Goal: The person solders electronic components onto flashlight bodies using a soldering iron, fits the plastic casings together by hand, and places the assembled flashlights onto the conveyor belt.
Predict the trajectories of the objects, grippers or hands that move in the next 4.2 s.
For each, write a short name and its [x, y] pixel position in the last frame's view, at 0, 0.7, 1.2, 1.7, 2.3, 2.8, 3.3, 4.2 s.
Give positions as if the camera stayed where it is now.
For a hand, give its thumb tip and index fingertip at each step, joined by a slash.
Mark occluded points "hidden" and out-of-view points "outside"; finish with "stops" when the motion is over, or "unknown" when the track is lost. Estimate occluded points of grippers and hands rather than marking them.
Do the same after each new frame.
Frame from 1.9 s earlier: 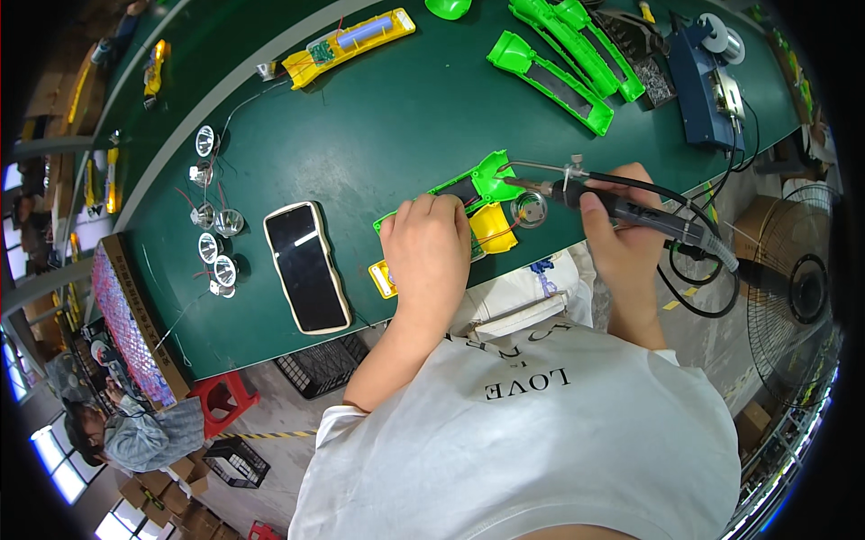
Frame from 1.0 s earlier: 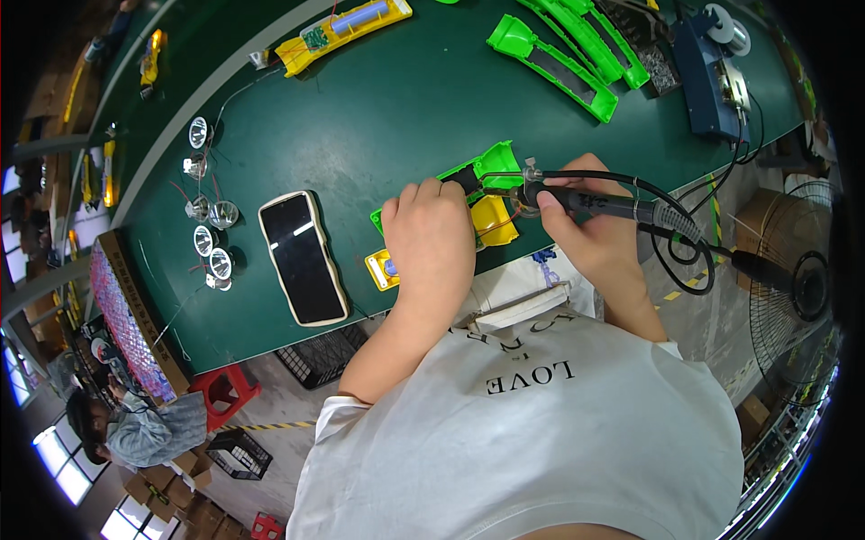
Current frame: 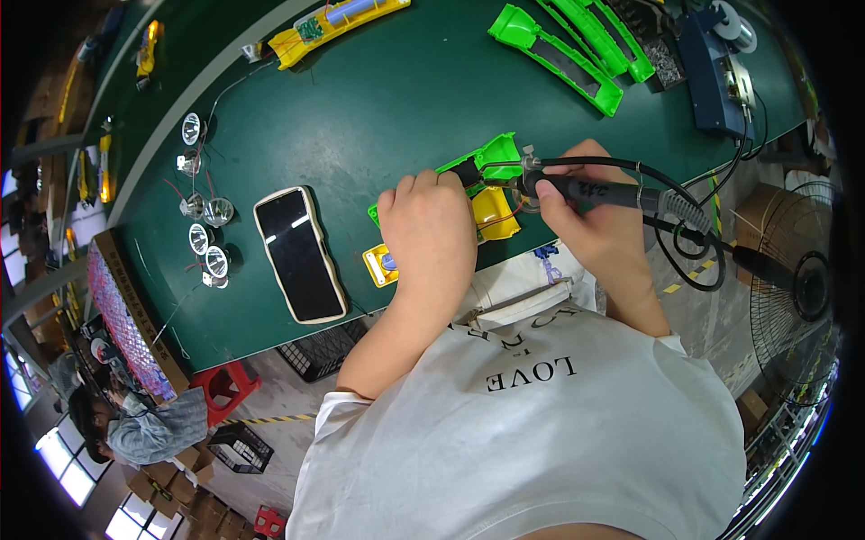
soldering iron with solder feed tube: [581, 189] [581, 187] [581, 187] [625, 173] [627, 151] [619, 146] [617, 152] [634, 146]
green flashlight casing with solar panel: [457, 173] [457, 173] [458, 173] [458, 173] [467, 182] [467, 182] [467, 182] [438, 204]
right hand: [544, 190]/[549, 180] [543, 190]/[552, 180] [541, 189]/[550, 181] [608, 166]/[613, 152] [641, 151]/[629, 139] [635, 150]/[629, 140] [621, 146]/[616, 140] [645, 146]/[637, 136]

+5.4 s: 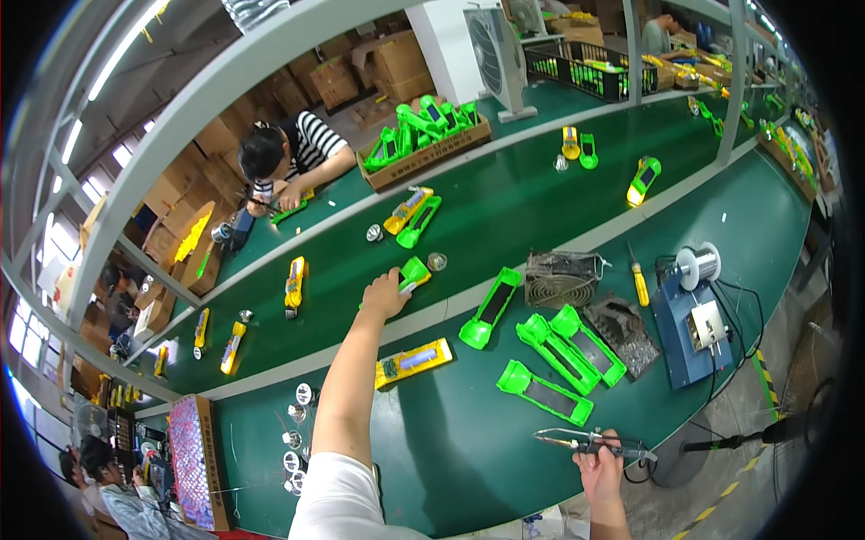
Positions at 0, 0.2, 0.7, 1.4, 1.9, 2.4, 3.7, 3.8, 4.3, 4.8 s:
soldering iron with solder feed tube: [595, 447] [593, 446] [595, 437] [620, 411] [621, 413] [620, 411] [608, 464] [601, 476] [566, 520] [556, 518]
yellow flashlight body with battery and reflector: [409, 362] [409, 362] [425, 404] [445, 478] [478, 477] [481, 493] [471, 495] stops
left hand: [408, 298]/[393, 271] [399, 295]/[386, 275] [435, 415]/[435, 390] [471, 474]/[444, 451] [475, 491]/[472, 463] [492, 491]/[490, 476] [473, 497]/[470, 494] stops
right hand: [601, 446]/[599, 441] [600, 444]/[597, 440] [604, 435]/[599, 429] [628, 406]/[624, 421] [628, 409]/[625, 419] [627, 409]/[618, 409] [609, 465]/[609, 452] [602, 478]/[607, 466] [550, 524]/[565, 513] [539, 522]/[554, 512]

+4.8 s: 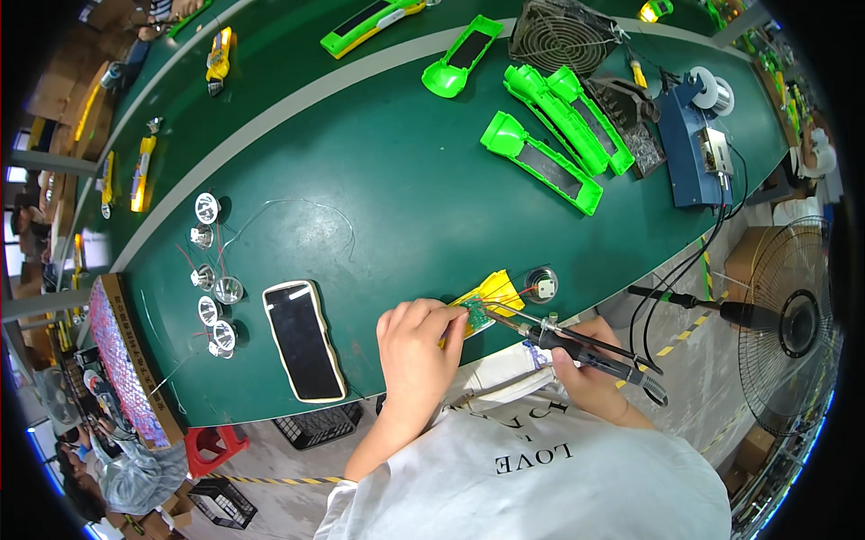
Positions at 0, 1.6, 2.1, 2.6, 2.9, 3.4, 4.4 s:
soldering iron with solder feed tube: [572, 348] [569, 341] [567, 343] [569, 341] [580, 340] [594, 338] [646, 336]
right hand: [552, 354]/[567, 339] [549, 347]/[566, 329] [549, 348]/[565, 331] [550, 348]/[566, 331] [563, 347]/[577, 329] [578, 344]/[591, 325] [644, 343]/[648, 320]

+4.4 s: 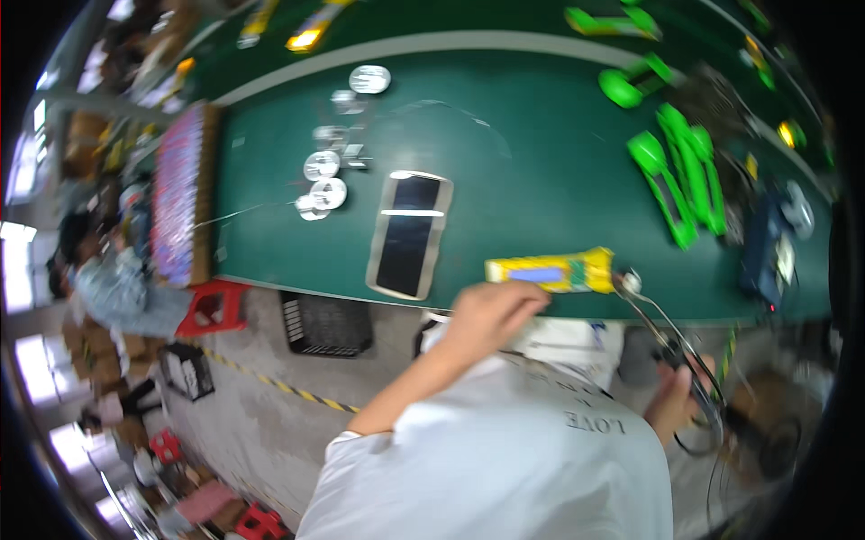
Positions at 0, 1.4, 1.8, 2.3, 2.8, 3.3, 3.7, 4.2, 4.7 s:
soldering iron with solder feed tube: [683, 367] [643, 342] [643, 342] [643, 341] [644, 342] [653, 347] [700, 372] [708, 386] [703, 363]
yellow flashlight body with battery and reflector: [551, 273] [555, 270] hidden hidden hidden [560, 265] [611, 279] stops
green flashlight casing with solar panel: [662, 190] [662, 190] [662, 190] [662, 190] [662, 190] [662, 190] [662, 190] [619, 177] [561, 246]
left hand: [538, 304]/[538, 297] [555, 295]/[556, 291] unknown
right hand: [681, 370]/[688, 357] [628, 341]/[639, 329] [629, 340]/[641, 330] [627, 340]/[640, 328] [628, 339]/[643, 327] [639, 347]/[654, 340] [703, 379]/[704, 374] [709, 393]/[711, 388] [704, 370]/[710, 358]

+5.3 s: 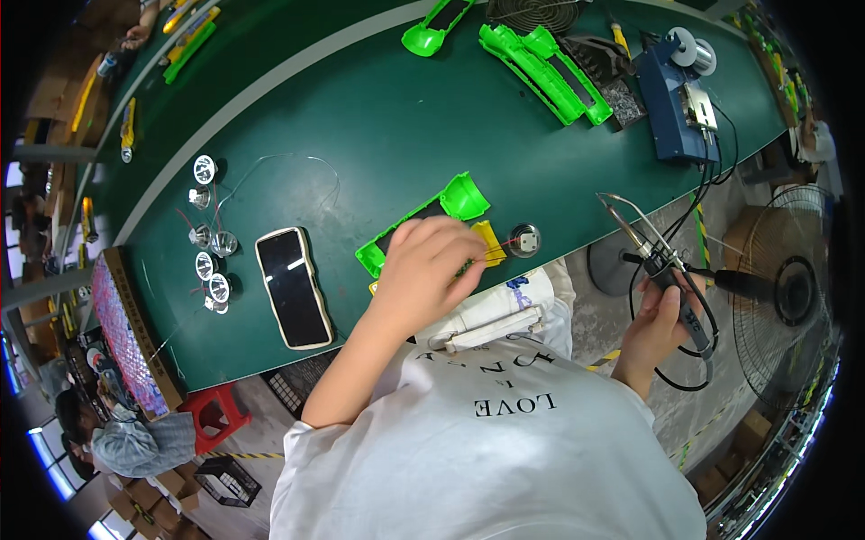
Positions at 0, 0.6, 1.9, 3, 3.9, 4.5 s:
soldering iron with solder feed tube: [666, 281] [554, 258] [473, 230] [472, 231] [473, 232] [466, 235]
left hand: [475, 266]/[475, 261] [394, 280]/[390, 271] [374, 265]/[374, 265] stops
right hand: [671, 285]/[672, 272] [538, 264]/[548, 244] [449, 241]/[452, 228] [451, 243]/[454, 230] [452, 245]/[457, 232] [435, 244]/[447, 233]

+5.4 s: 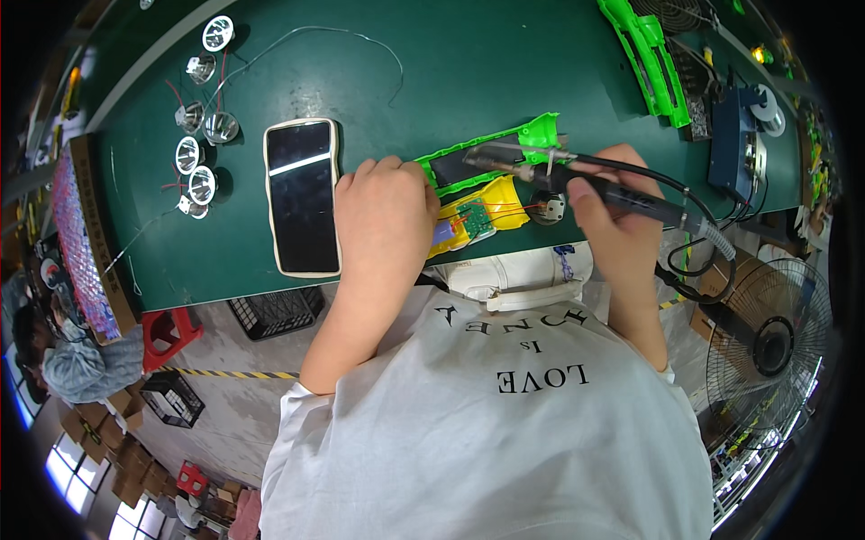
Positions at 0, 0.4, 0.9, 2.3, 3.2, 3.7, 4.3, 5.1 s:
soldering iron with solder feed tube: [597, 189] [619, 122] [591, 141] [586, 204] stops
green flashlight casing with solar panel: [481, 157] [488, 156] [447, 163] [451, 159] stops
left hand: [418, 190]/[414, 189] [429, 196]/[424, 179] [479, 208]/[478, 196] [455, 186]/[457, 179] [457, 186]/[455, 180] unknown
right hand: [567, 184]/[578, 171] [618, 117]/[612, 110] [580, 130]/[579, 123] [550, 196]/[564, 187] stops

